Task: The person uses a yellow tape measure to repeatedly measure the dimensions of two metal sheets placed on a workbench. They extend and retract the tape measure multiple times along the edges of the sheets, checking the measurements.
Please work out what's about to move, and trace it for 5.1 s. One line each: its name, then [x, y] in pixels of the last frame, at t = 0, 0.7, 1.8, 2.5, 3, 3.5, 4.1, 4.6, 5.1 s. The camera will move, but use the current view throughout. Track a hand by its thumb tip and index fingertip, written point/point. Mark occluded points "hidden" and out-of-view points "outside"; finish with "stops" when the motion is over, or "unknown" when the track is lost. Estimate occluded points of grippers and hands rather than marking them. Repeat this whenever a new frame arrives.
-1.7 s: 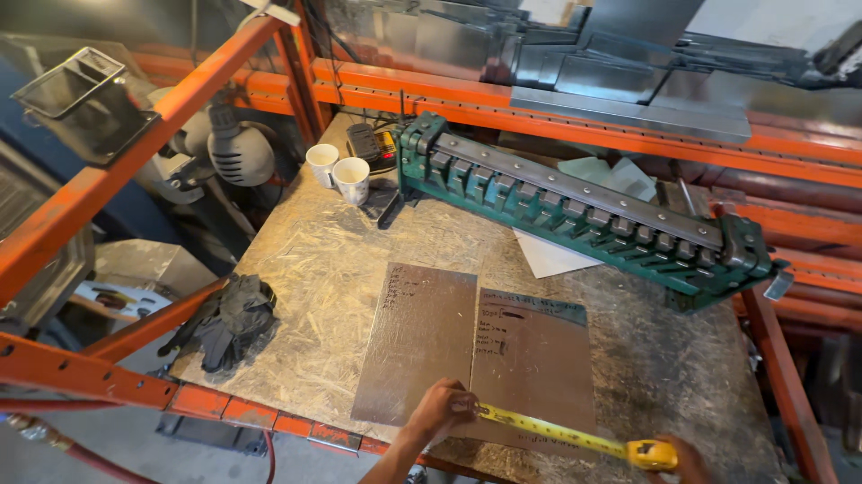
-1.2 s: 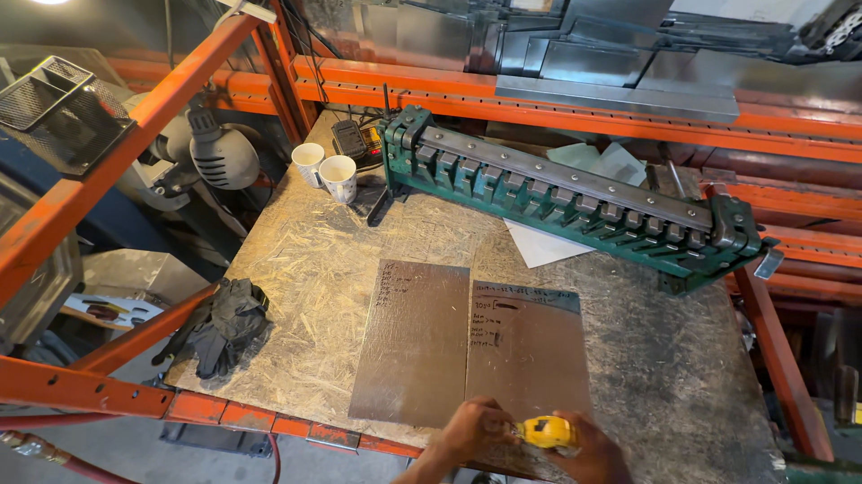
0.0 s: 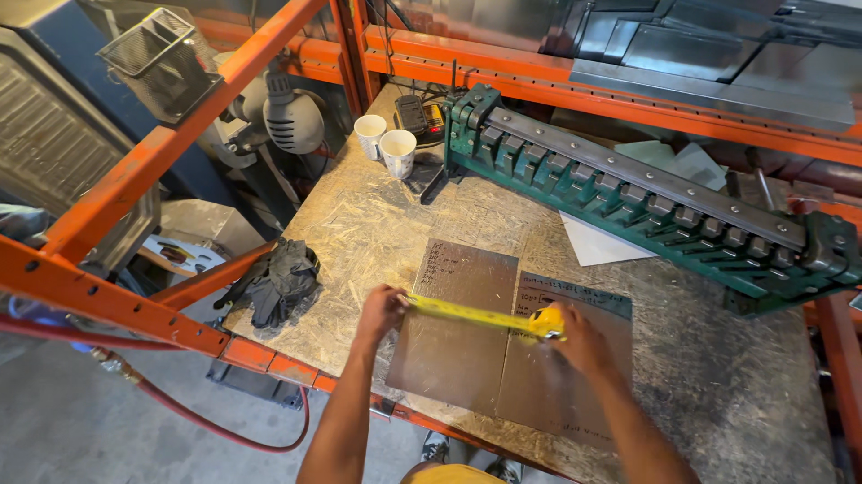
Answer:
yellow tape measure: [547, 323] [577, 318] [559, 344] [543, 406] [562, 425] [695, 470] [700, 467] [699, 461] [668, 445]
left hand: [408, 313]/[410, 298] [408, 294]/[406, 283] [469, 325]/[472, 315] [516, 410]/[520, 396] [516, 429]/[522, 412] [496, 413]/[499, 402] [499, 413]/[502, 397] [500, 413]/[504, 397] [510, 410]/[516, 398]
right hand: [546, 344]/[552, 304] [583, 335]/[587, 304] [562, 366]/[569, 331] [545, 431]/[548, 384] [566, 452]/[563, 414] outside/[706, 453] outside/[714, 449] outside/[709, 447] [674, 468]/[680, 429]

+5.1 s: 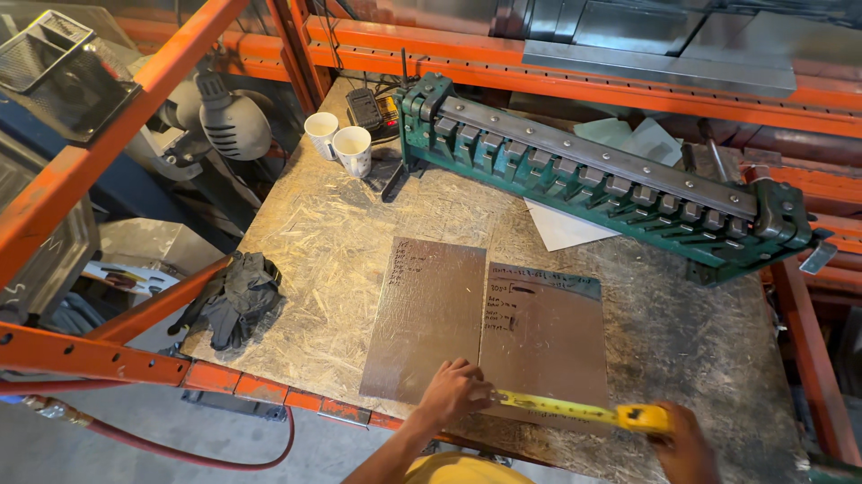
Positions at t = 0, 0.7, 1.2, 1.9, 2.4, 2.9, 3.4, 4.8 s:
yellow tape measure: [644, 419] [546, 392] [543, 375] [537, 355] [537, 356] [537, 356] [537, 356] [493, 381]
left hand: [489, 404]/[494, 391] [523, 401]/[521, 386] [515, 385]/[512, 376] [458, 360]/[460, 352] [438, 359]/[430, 329] [438, 359]/[431, 328] [438, 359]/[431, 329] [476, 387]/[479, 368]
right hand: [651, 440]/[654, 402] [541, 418]/[555, 368] [536, 400]/[550, 346] [528, 374]/[557, 330] [552, 384]/[574, 354] [552, 385]/[574, 355] [563, 378]/[574, 355] [493, 401]/[491, 372]

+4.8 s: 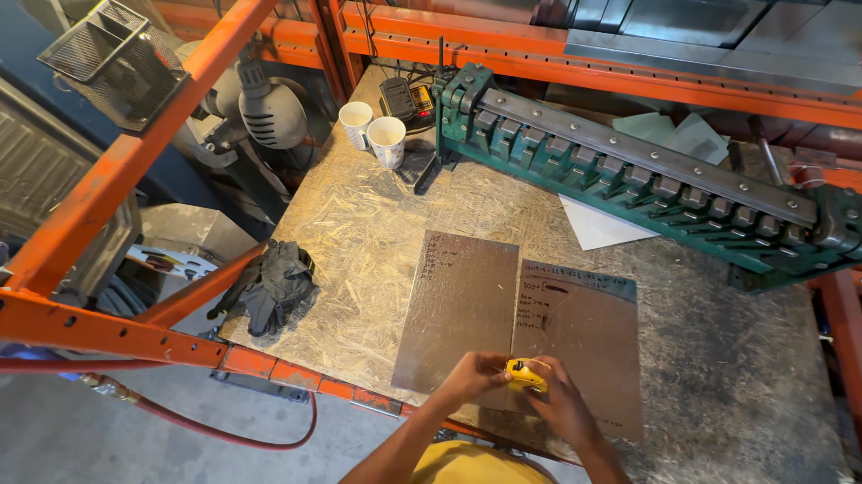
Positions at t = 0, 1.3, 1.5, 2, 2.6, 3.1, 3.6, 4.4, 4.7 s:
yellow tape measure: [527, 375] [590, 314] [591, 312] [592, 310] [594, 310] [526, 302] [504, 307] [535, 351] [551, 361]
left hand: [514, 380]/[515, 361] [412, 289]/[414, 279] [415, 291]/[414, 278] [419, 290]/[416, 276] [421, 286]/[421, 274] [472, 300]/[476, 295] [491, 319]/[485, 310] [500, 353]/[500, 345] [483, 349]/[482, 346]
right hand: [527, 395]/[527, 366] [586, 330]/[594, 294] [591, 327]/[599, 295] [592, 323]/[600, 292] [597, 325]/[602, 292] [528, 321]/[526, 281] [497, 332]/[504, 285] [528, 376]/[540, 324] [545, 382]/[560, 335]

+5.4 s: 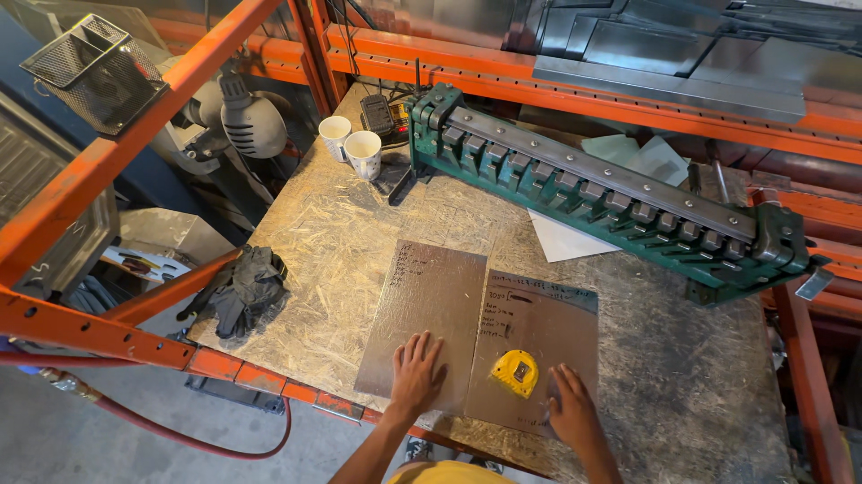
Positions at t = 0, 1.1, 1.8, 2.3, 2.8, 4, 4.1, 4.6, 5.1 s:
yellow tape measure: [516, 372] [516, 372] [507, 382] [519, 375] [641, 350] [662, 349] [662, 349] [641, 348] [560, 341]
left hand: [448, 365]/[442, 339] [456, 374]/[459, 353] [495, 386]/[495, 378] [496, 390]/[496, 372] [478, 321]/[480, 315] [486, 314]/[484, 304] [486, 314]/[484, 304] [493, 316]/[492, 304] [543, 350]/[549, 338]
right hand: [552, 398]/[553, 366] [515, 383]/[534, 350] [513, 406]/[508, 360] [538, 402]/[520, 355] [643, 367]/[644, 329] [670, 368]/[671, 331] [669, 370]/[670, 333] [645, 370]/[647, 329] [571, 362]/[564, 320]

